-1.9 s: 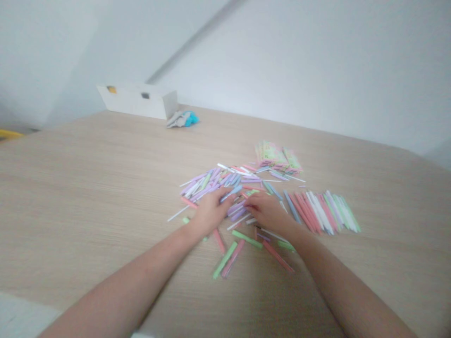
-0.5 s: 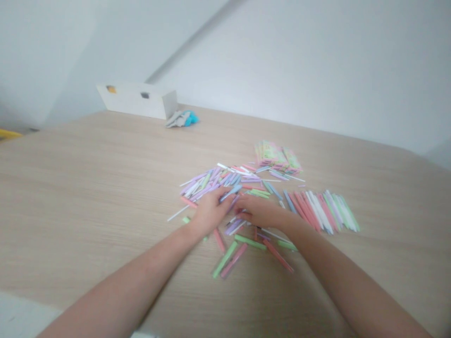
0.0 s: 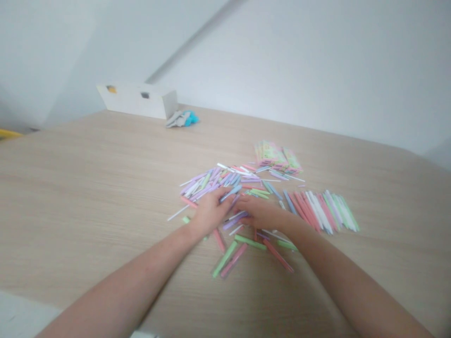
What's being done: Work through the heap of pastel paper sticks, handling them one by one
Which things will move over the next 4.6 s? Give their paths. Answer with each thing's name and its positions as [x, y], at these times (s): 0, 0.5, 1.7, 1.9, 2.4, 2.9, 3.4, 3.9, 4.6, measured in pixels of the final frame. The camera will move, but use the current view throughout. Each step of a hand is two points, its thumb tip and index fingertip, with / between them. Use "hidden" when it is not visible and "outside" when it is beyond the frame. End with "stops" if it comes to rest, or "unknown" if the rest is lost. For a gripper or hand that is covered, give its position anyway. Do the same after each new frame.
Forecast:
light blue pen barrel: [230, 193] [231, 193] [243, 210] [243, 212] [244, 214] [246, 218] [244, 221] [240, 209] [234, 200]
thin white pen refill: hidden hidden [278, 202] [276, 202] [274, 204] [259, 217] [257, 218] [251, 205] [241, 195]
left hand: [234, 195]/[238, 193] [234, 195]/[239, 193] [247, 213]/[254, 208] [249, 216]/[255, 211] [249, 218]/[255, 214] [251, 222]/[255, 221] [252, 224]/[253, 228] [247, 213]/[255, 207] [237, 203]/[239, 199]

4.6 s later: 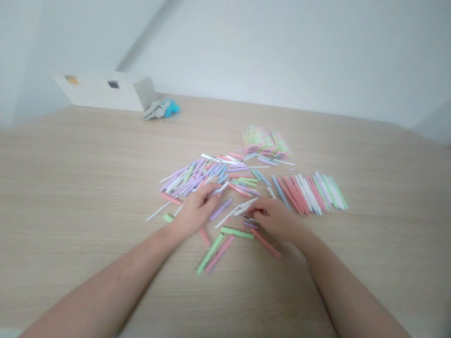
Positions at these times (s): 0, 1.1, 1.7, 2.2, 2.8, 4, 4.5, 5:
coral pink stick: [266, 243] [266, 243] [262, 238] [246, 224] stops
white stick: [245, 205] [243, 197] [245, 197] [245, 197] [245, 197] [245, 197] [245, 197] [236, 201]
right hand: [258, 212]/[248, 216] [265, 201]/[256, 201] [266, 241]/[274, 249] [273, 199]/[270, 202] [255, 206]/[247, 200] [265, 220]/[266, 221] [262, 189]/[250, 182] [249, 197]/[237, 191]

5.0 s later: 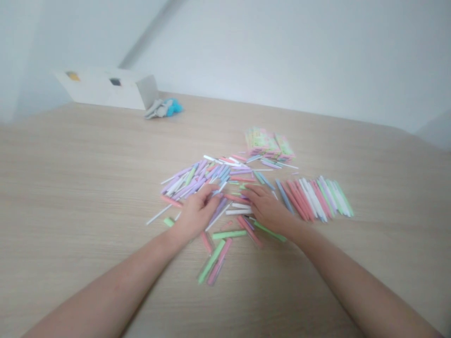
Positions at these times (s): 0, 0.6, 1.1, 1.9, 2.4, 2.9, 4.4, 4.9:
light blue pen barrel: [216, 192] [217, 191] [216, 191] [216, 192] [216, 194] [214, 190] [216, 195] [225, 207]
thin white pen refill: [223, 186] [222, 186] [221, 186] [222, 186] [223, 186] [219, 183] [223, 188] [236, 200]
left hand: [220, 195]/[223, 192] [220, 194]/[222, 192] [219, 194]/[222, 191] [219, 194]/[222, 191] [222, 197]/[224, 191] [218, 194]/[220, 189] [222, 197]/[224, 194] [230, 209]/[238, 203]
right hand: [252, 202]/[240, 194] [245, 182]/[233, 178] [237, 183]/[231, 182] [237, 177]/[236, 178] [231, 181]/[232, 182] [241, 184]/[242, 185] [245, 179]/[243, 177] [257, 193]/[253, 189]

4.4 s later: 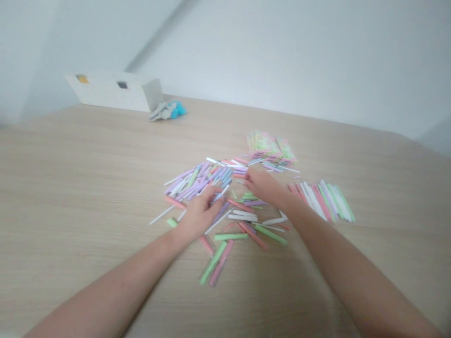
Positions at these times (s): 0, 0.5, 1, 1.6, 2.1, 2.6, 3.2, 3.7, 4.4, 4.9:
light blue pen barrel: [218, 196] [227, 209] [229, 213] [229, 215] [230, 217] [228, 216] [231, 223] [231, 221] [230, 218] [230, 222]
thin white pen refill: [225, 190] [238, 201] [241, 207] [241, 211] [242, 211] [241, 210] [245, 218] [245, 218] [243, 213] [244, 219]
light blue pen sleeve: hidden hidden hidden hidden hidden hidden [224, 178] [229, 181] [279, 198] [277, 211]
left hand: [224, 199]/[225, 195] [232, 210]/[240, 205] [235, 216]/[245, 209] [237, 218]/[247, 211] [238, 219]/[249, 215] [238, 217]/[249, 213] [240, 226]/[250, 223] [241, 225]/[252, 220] [239, 222]/[250, 217] [242, 226]/[249, 222]
right hand: [247, 182]/[244, 179] [259, 195]/[255, 192] [257, 201]/[253, 197] [253, 208]/[247, 208] [250, 209]/[247, 209] [267, 189]/[261, 189] [230, 176]/[223, 176] [232, 182]/[231, 182] [277, 200]/[274, 195] [274, 213]/[273, 208]

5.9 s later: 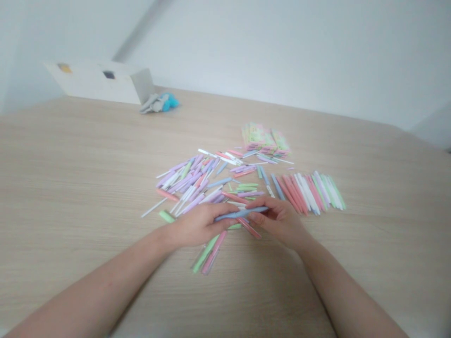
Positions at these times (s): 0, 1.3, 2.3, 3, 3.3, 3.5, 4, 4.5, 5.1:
light blue pen barrel: [226, 217] [226, 216] [227, 218] [227, 217] [228, 217] [227, 217] [231, 214] [229, 204] [228, 203]
light blue pen sleeve: [252, 211] [245, 211] [243, 215] [242, 215] [241, 215] [246, 214] [241, 213] [246, 203] [245, 203]
left hand: [235, 222]/[246, 216] [235, 220]/[245, 213] [234, 223]/[247, 216] [234, 223]/[246, 216] [234, 223]/[246, 215] [234, 223]/[246, 216] [233, 221]/[241, 209] [225, 195]/[216, 213] [226, 195]/[216, 210]
right hand: [248, 215]/[247, 211] [250, 212]/[249, 214] [250, 210]/[253, 226] [249, 211]/[253, 226] [248, 211]/[251, 225] [246, 216]/[243, 212] [246, 208]/[248, 220] [256, 204]/[252, 204] [255, 203]/[252, 205]

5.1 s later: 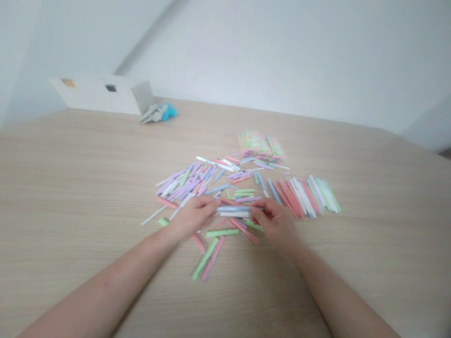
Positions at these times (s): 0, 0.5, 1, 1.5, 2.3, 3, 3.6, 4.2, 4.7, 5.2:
light blue pen barrel: [225, 209] [228, 207] [226, 204] [240, 212] [277, 190] hidden hidden hidden hidden hidden
light blue pen sleeve: [242, 208] [243, 207] [241, 207] [260, 198] [293, 193] hidden hidden hidden hidden hidden
row of pastel sticks: [304, 197] [304, 197] [304, 197] [304, 197] [304, 197] [304, 197] [308, 196] [315, 197] stops
left hand: [223, 201]/[214, 216] [222, 202]/[224, 209] unknown
right hand: [252, 208]/[249, 211] [252, 207]/[250, 209] [249, 209]/[247, 208] [244, 209]/[241, 212] [280, 190]/[275, 186] [274, 205]/[268, 199] [275, 203]/[271, 205] [281, 205]/[278, 209] [284, 201]/[277, 196] [278, 198]/[273, 195]

